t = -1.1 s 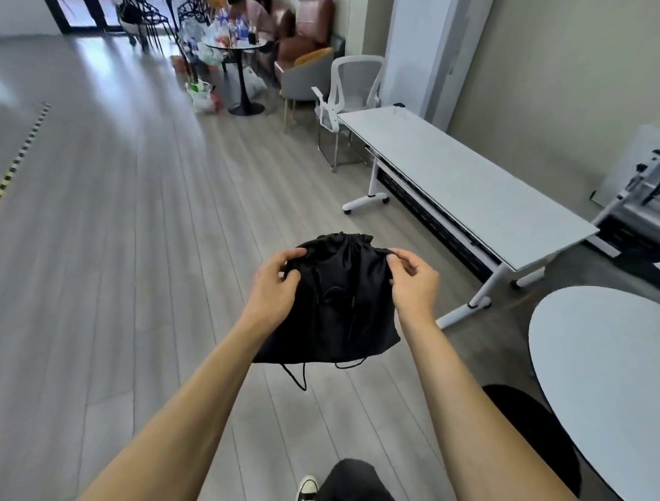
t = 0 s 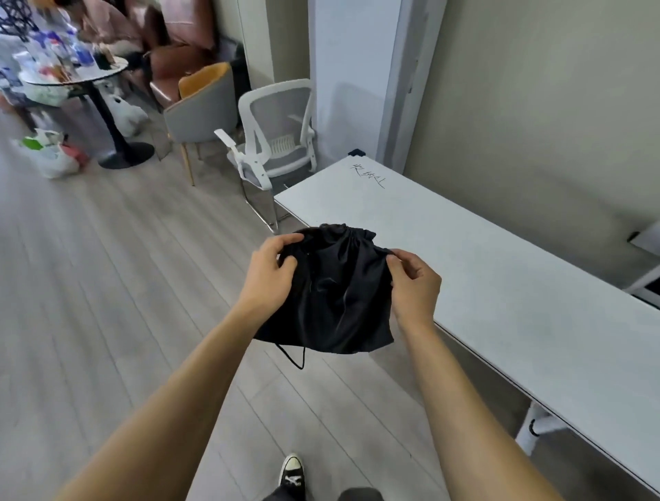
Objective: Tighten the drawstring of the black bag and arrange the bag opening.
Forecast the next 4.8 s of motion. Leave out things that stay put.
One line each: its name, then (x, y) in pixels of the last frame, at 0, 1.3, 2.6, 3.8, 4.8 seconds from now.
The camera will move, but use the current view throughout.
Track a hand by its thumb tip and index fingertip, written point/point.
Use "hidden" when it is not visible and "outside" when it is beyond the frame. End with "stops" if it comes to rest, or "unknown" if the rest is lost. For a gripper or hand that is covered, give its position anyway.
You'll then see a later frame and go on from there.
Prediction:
black drawstring bag: (333, 291) (387, 191) (381, 207) (390, 188) (383, 198)
left hand: (289, 261)/(303, 238) (388, 165)/(399, 161) (341, 231)/(336, 237) (386, 149)/(389, 148) (346, 193)/(352, 186)
right hand: (391, 259)/(388, 255) (425, 182)/(431, 181) (364, 253)/(369, 261) (438, 204)/(441, 201) (413, 216)/(424, 219)

